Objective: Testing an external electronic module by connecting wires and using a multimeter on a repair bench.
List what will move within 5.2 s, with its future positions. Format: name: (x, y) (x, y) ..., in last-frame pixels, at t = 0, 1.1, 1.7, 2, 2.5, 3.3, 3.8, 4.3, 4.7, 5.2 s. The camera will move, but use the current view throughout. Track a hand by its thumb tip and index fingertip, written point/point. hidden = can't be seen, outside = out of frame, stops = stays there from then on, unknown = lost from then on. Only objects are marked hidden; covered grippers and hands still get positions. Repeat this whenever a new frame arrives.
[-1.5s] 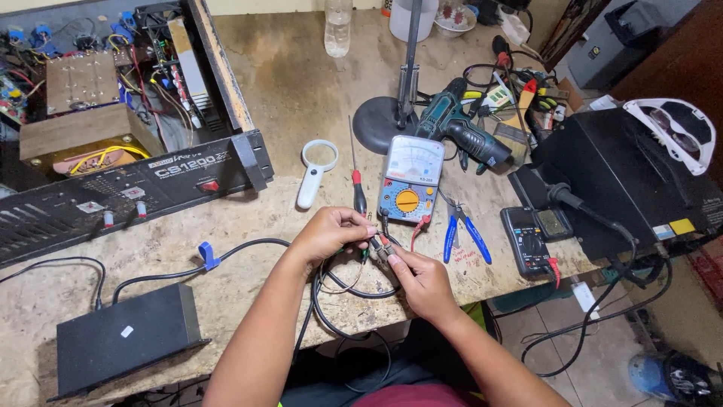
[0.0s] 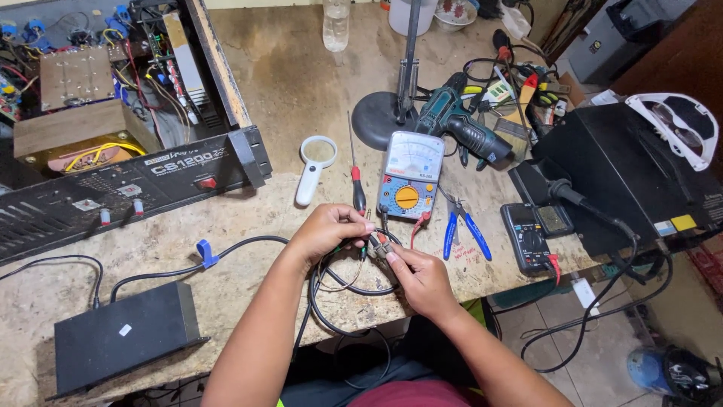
red and black multimeter probes: (382, 249) (395, 248) (406, 255) (404, 257) (395, 262) (392, 269) (391, 269) (388, 267) stops
green-banded jack plug with thin wire: (364, 250) (365, 246) (333, 240) (318, 237) (313, 232) stops
looped black audio cable: (349, 288) (349, 288) (360, 293) (370, 296) (364, 296) (370, 295) (370, 296) (368, 298) stops
left hand: (371, 227)/(371, 222) (348, 200)/(344, 198) (355, 241)/(355, 229) (372, 249)/(363, 232) (357, 241)/(356, 231) (369, 250)/(369, 244) (370, 251)/(370, 246) (369, 253)/(367, 243) (366, 255)/(361, 240) (365, 258)/(359, 239)
right hand: (392, 255)/(383, 242) (394, 263)/(397, 254) (407, 269)/(408, 256) (406, 272)/(406, 257) (401, 282)/(396, 270) (399, 270)/(389, 263) stops

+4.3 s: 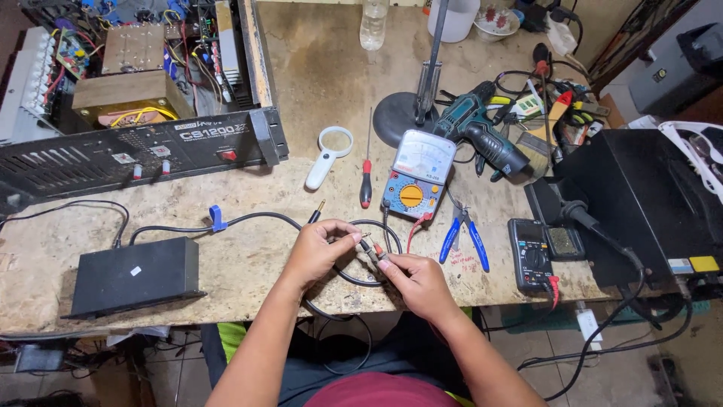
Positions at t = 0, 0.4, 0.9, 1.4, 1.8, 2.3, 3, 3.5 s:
right hand: (383, 261)/(376, 254) (384, 260)/(377, 254) (382, 262)/(375, 255) (380, 262)/(375, 255) (380, 262)/(373, 255) (380, 263)/(374, 256) (378, 260)/(372, 254) (375, 262)/(376, 271)

